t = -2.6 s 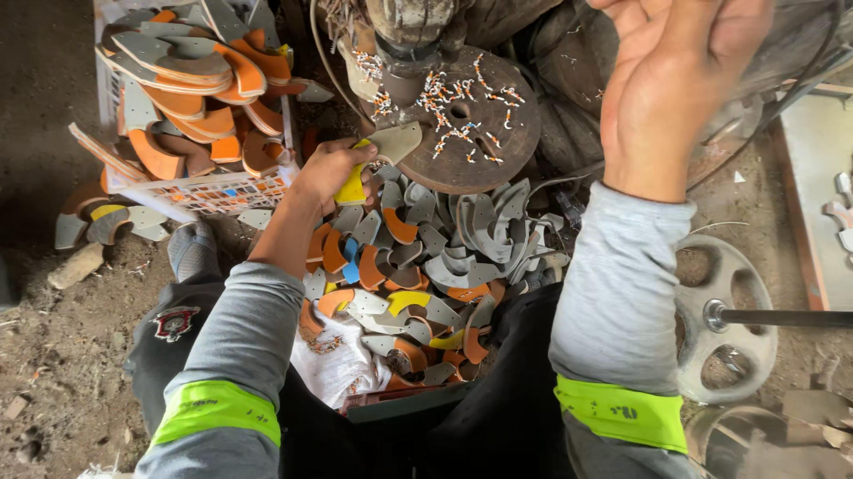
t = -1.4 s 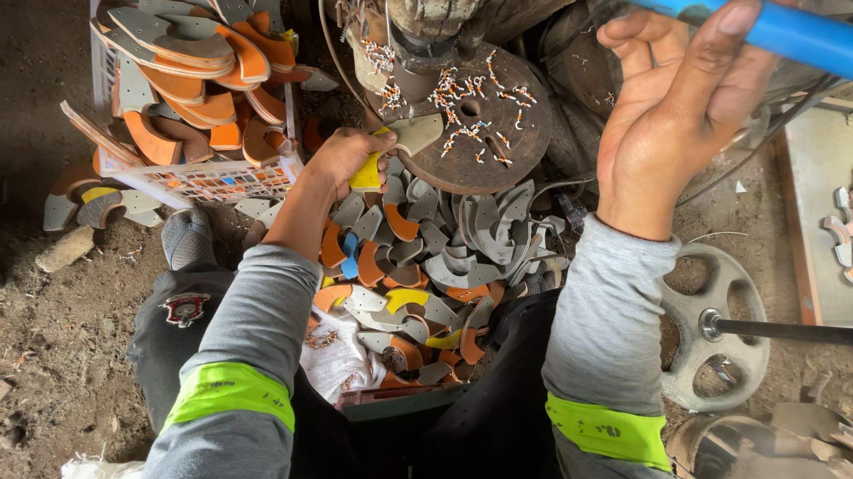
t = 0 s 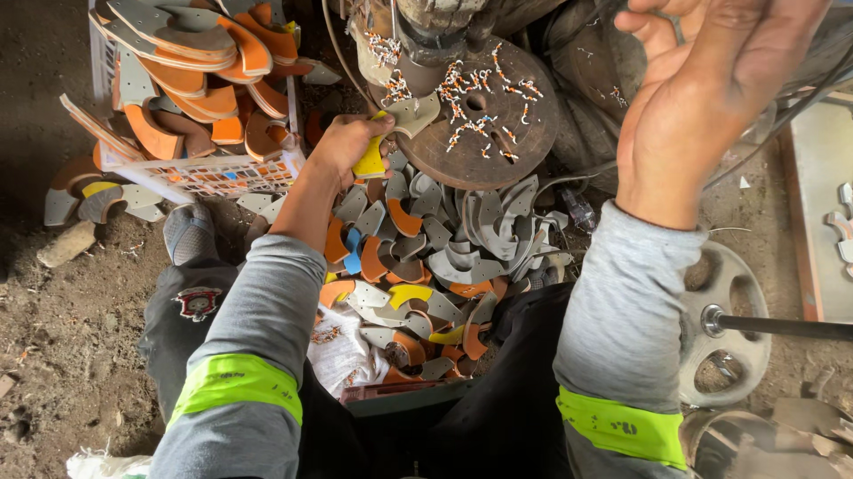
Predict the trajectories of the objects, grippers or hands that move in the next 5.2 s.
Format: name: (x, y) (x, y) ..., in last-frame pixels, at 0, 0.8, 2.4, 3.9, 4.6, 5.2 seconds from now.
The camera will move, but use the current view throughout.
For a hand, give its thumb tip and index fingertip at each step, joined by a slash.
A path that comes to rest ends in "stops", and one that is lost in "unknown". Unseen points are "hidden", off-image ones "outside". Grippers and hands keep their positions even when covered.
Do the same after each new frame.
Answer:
yellow and gray curved piece: (391, 128) (393, 126) (377, 186) (392, 269) stops
orange and gray curved piece: hidden hidden hidden (225, 367) (342, 238) (399, 181)
blue drill press lever handle: hidden (799, 7) hidden outside (828, 18) (800, 20)
left hand: (393, 121)/(392, 131) (395, 118)/(395, 128) (374, 188)/(373, 198) (261, 312)/(252, 314) (341, 256)/(341, 248) (408, 199)/(401, 194)
right hand: outside (731, 16)/outside outside outside outside (706, 2)/outside

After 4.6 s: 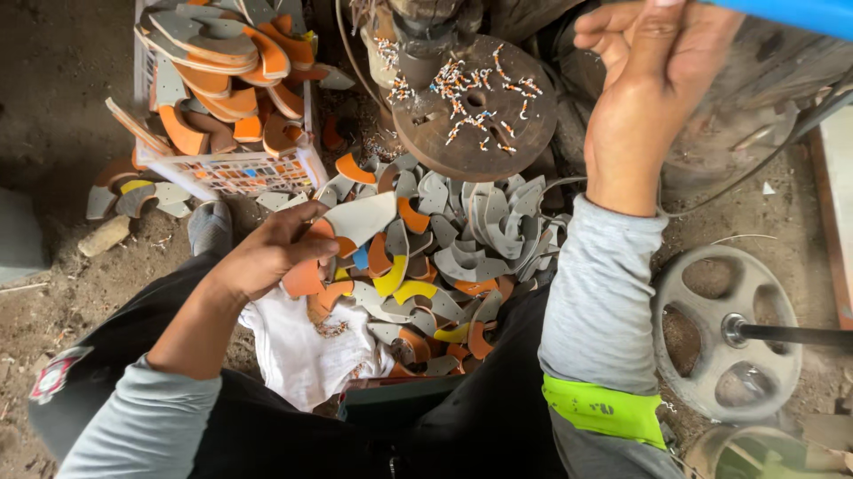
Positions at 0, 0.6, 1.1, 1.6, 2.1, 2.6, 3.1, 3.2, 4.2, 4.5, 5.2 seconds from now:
orange and gray curved piece: (336, 230) (395, 179) (383, 152) (373, 148) stops
blue drill press lever handle: (793, 12) (765, 15) (775, 5) outside outside outside outside outside (720, 37) (726, 27) (722, 33)
left hand: (334, 247)/(336, 241) (403, 197)/(398, 192) (388, 145)/(383, 160) (379, 141)/(374, 156) stops
right hand: outside outside outside outside outside outside outside outside (696, 15)/(698, 1) (700, 9)/outside (692, 18)/outside

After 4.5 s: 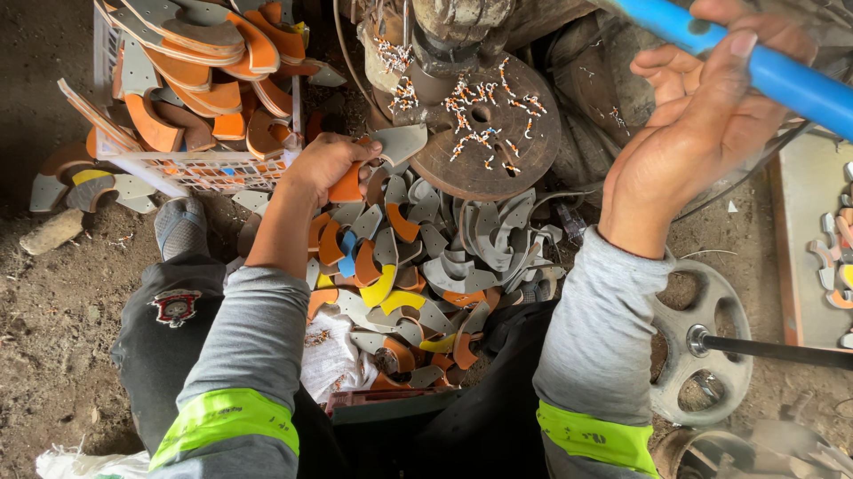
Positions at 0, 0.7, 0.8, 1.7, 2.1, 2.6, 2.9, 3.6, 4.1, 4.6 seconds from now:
orange and gray curved piece: (375, 152) (376, 152) (376, 152) (375, 152) (376, 146) (396, 138) (397, 143) (398, 145) (404, 145) (397, 139)
blue drill press lever handle: (762, 69) (757, 75) (755, 77) (546, 110) (632, 84) (820, 28) (807, 34) (778, 60) (571, 119) (641, 93)
left hand: (380, 146)/(368, 164) (382, 146)/(372, 162) (381, 146)/(372, 162) (378, 145)/(370, 161) (378, 140)/(376, 152) (398, 133)/(401, 145) (400, 136)/(401, 147) (401, 137)/(402, 150) (404, 140)/(406, 149) (401, 131)/(401, 144)
right hand: (740, 49)/(740, 37) (731, 57)/(741, 38) (729, 60)/(742, 37) (585, 155)/(566, 143) outside (778, 36)/outside (778, 36)/outside (758, 51)/(748, 36) (602, 158)/(584, 154) outside

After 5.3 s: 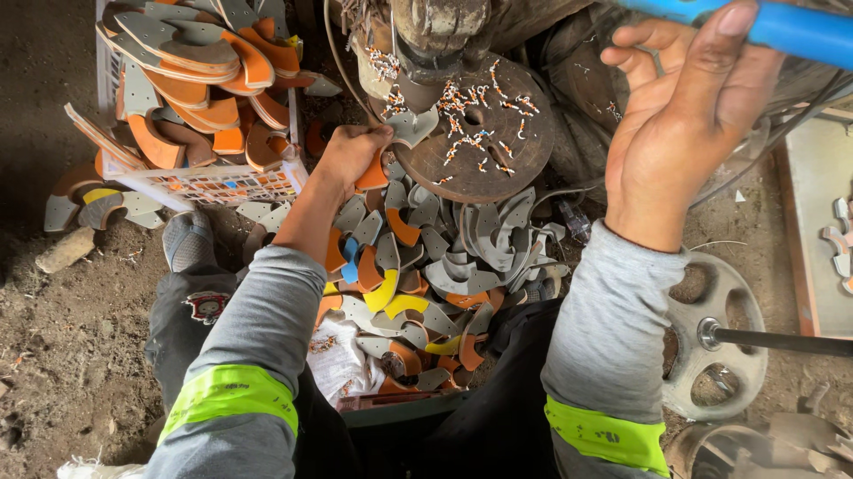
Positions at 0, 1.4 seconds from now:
left hand: (391, 129)/(394, 139) (391, 150)/(394, 161)
right hand: (721, 40)/(742, 2) (755, 3)/outside

